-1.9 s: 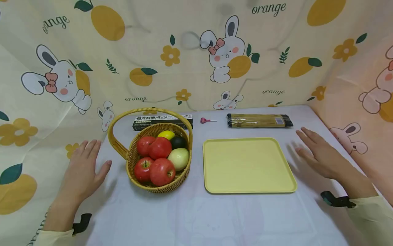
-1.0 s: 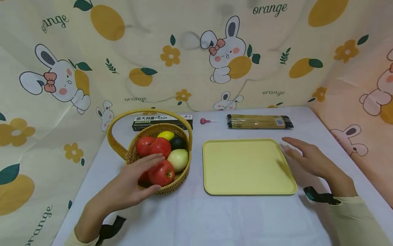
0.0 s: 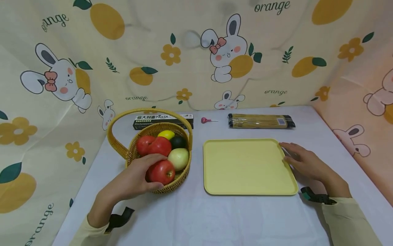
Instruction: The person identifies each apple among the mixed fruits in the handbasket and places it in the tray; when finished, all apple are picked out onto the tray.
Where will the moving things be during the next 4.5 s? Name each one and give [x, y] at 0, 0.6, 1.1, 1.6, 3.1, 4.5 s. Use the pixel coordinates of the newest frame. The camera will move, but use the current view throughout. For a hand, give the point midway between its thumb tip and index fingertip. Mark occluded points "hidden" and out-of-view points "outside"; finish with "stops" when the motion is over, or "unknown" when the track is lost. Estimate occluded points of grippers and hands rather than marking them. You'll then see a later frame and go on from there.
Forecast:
red apple: [162, 173] [160, 171] [186, 165] [226, 161] [266, 146] [265, 147]
left hand: [171, 173] [168, 171] [191, 162] [232, 158] [270, 144] [187, 159]

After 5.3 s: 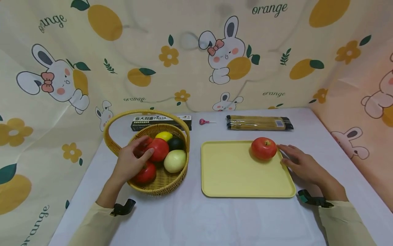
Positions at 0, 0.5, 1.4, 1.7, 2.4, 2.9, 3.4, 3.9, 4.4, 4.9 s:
red apple: [158, 150] [157, 151] [156, 152] [149, 149] [194, 157] [231, 151] [238, 149] stops
left hand: [156, 144] [163, 149] [163, 152] [155, 148] [201, 156] [239, 149] [245, 148] [247, 146] [244, 149] [194, 161]

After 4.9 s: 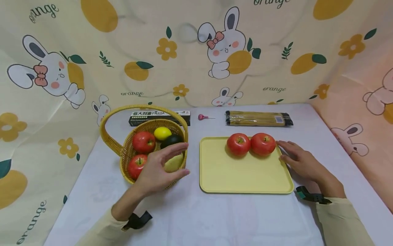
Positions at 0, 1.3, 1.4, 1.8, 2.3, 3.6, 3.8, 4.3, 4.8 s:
red apple: [139, 167] [149, 162] [148, 162] [160, 158] [205, 163] [269, 171] stops
left hand: [192, 157] [156, 160] [156, 159] [166, 158] [211, 162] [277, 169] [276, 169] [252, 171] [186, 160]

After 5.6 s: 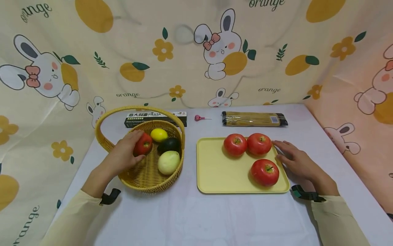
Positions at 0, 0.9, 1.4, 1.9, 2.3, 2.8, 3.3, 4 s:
red apple: [142, 143] [144, 147] [150, 150] [178, 161] [210, 167] [228, 168] [235, 169] [237, 170]
left hand: [148, 144] [151, 147] [157, 149] [184, 161] [215, 165] [234, 167] [241, 167] [218, 163]

